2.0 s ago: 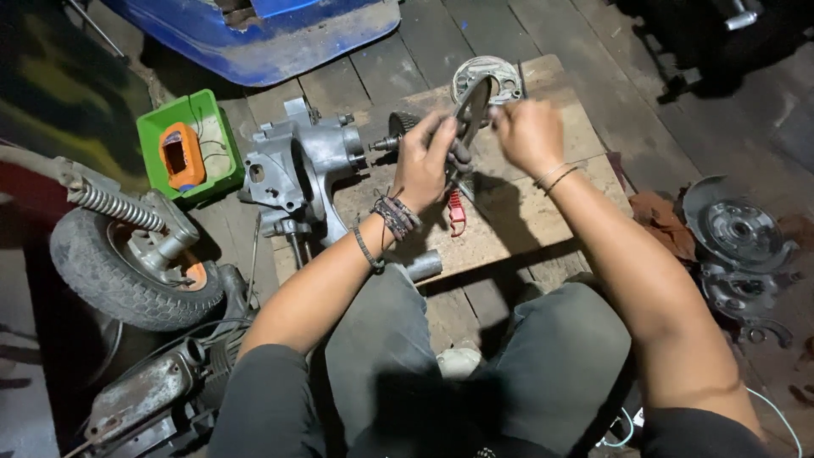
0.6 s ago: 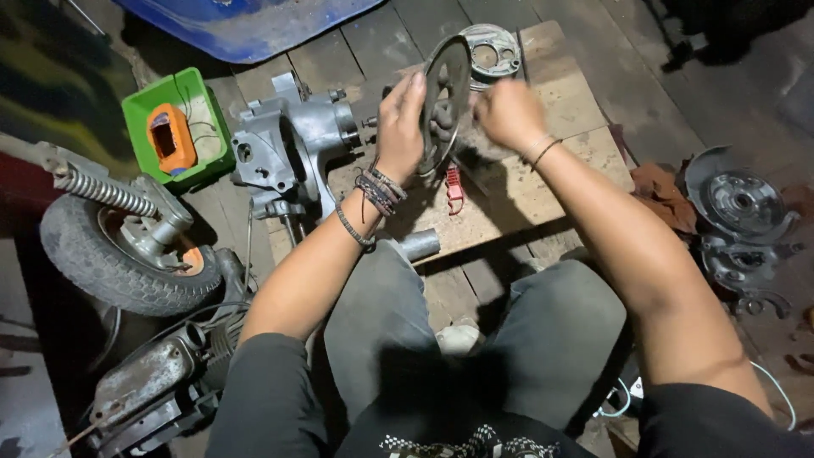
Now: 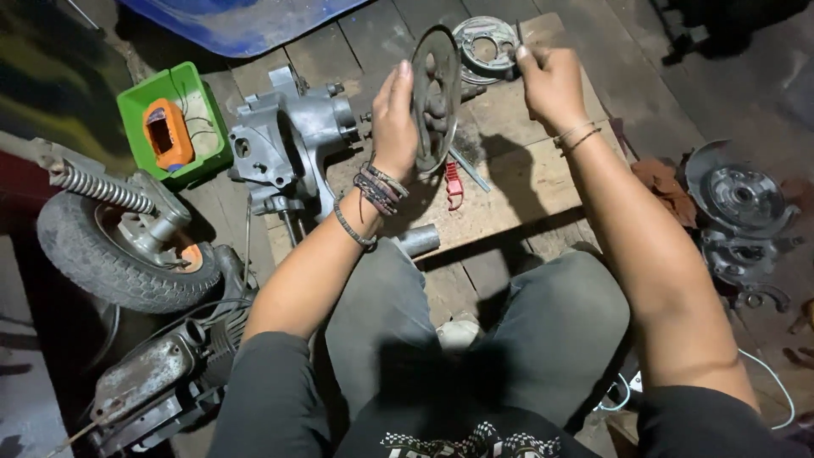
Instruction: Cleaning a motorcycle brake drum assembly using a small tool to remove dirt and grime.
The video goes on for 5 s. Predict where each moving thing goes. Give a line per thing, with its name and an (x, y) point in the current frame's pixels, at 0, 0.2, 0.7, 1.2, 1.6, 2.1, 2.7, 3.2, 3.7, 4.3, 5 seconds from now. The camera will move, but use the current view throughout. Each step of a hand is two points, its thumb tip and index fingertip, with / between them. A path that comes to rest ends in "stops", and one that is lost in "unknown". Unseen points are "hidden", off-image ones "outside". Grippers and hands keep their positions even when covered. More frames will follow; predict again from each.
round metal brake backing plate: (434, 99) (431, 98) (435, 101) (429, 94) (436, 92) (420, 87) (423, 87) (444, 108) (449, 118) (445, 108) (430, 99)
small metal scraping tool: (525, 53) (502, 79) (477, 89) (475, 81) (465, 103) (488, 83) (479, 99) (485, 96) (486, 85) (482, 95) (456, 130)
left hand: (403, 71)/(416, 57) (400, 89)/(402, 56) (401, 106)/(405, 63) (393, 73)/(400, 54) (406, 68)/(429, 60) (374, 95)/(370, 54) (381, 70)/(389, 49) (440, 72)/(460, 67) (437, 78)/(455, 76) (437, 71)/(442, 75) (410, 70)/(418, 69)
right hand: (518, 48)/(521, 78) (502, 80)/(498, 88) (479, 103)/(476, 88) (477, 87)/(488, 103) (468, 104)/(470, 118) (491, 85)/(491, 103) (470, 105)/(482, 126) (480, 106)/(485, 112) (482, 96)/(491, 106) (480, 110)/(487, 118) (464, 130)/(477, 149)

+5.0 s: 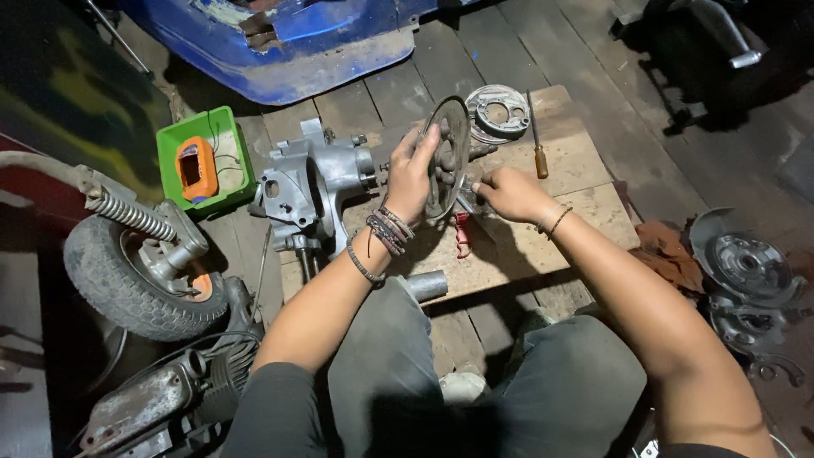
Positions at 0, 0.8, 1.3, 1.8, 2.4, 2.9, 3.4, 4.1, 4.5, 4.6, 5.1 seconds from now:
round metal brake backing plate: (446, 159) (458, 170) (464, 169) (466, 175) (469, 178) (457, 171) (434, 148) (455, 171) (446, 167) (461, 179) (459, 179)
small metal scraping tool: (468, 186) (494, 149) (505, 137) (507, 136) (497, 152) (480, 176) (461, 182) (492, 152) (471, 185) (486, 170) (481, 174)
left hand: (430, 134)/(437, 132) (448, 145)/(454, 132) (446, 145)/(457, 130) (416, 138)/(427, 122) (467, 154)/(471, 155) (451, 148)/(460, 135) (412, 137)/(414, 116) (446, 137)/(454, 131) (447, 147)/(450, 137) (458, 146)/(460, 151) (452, 146)/(453, 152)
right hand: (476, 186)/(487, 204) (495, 158)/(503, 166) (506, 142)/(516, 150) (505, 143)/(511, 149) (497, 161)/(501, 167) (483, 176)/(488, 185) (458, 189)/(489, 203) (495, 151)/(503, 172) (470, 197)/(485, 204) (486, 177)/(497, 183) (482, 180)/(490, 182)

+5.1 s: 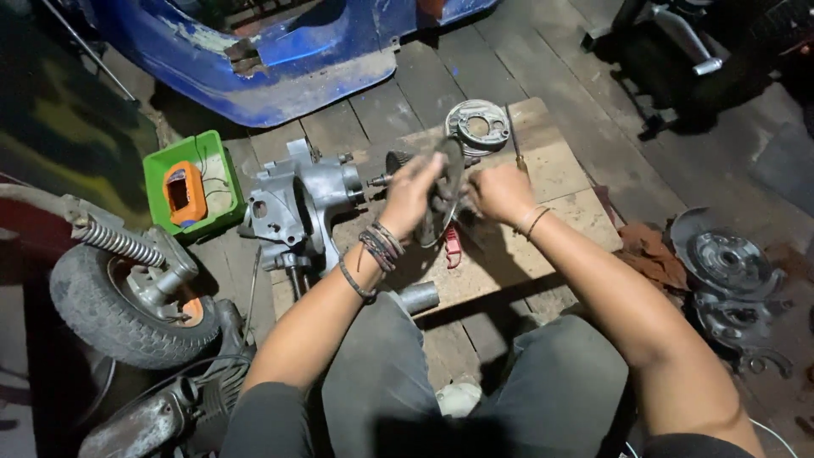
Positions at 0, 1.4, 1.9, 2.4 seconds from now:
small metal scraping tool: (464, 184) (474, 163) (468, 177) (474, 177)
left hand: (434, 159)/(436, 165) (441, 153)/(445, 165) (422, 151)/(430, 155) (426, 151)/(424, 154)
right hand: (465, 191)/(474, 192) (474, 174)/(480, 178) (472, 179)/(479, 186) (479, 181)/(483, 180)

